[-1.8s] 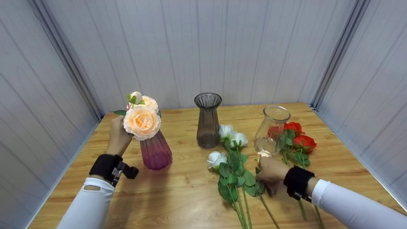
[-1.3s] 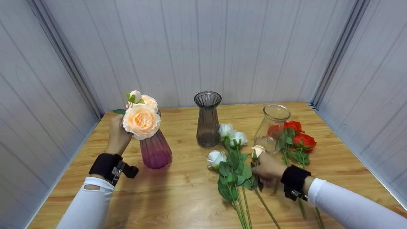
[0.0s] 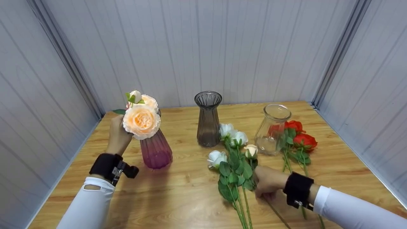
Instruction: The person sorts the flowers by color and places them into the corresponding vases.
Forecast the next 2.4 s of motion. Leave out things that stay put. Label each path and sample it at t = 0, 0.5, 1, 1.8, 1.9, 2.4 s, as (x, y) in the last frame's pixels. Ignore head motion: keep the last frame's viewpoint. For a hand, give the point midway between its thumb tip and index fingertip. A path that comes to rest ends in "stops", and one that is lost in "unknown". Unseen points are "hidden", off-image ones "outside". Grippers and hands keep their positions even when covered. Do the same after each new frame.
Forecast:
single cream rose with leafy stem: (251, 173) (248, 155) (246, 135) (234, 114) (234, 111) hidden
right hand: (257, 193) (253, 167) (245, 151) (224, 134) (221, 132) unknown

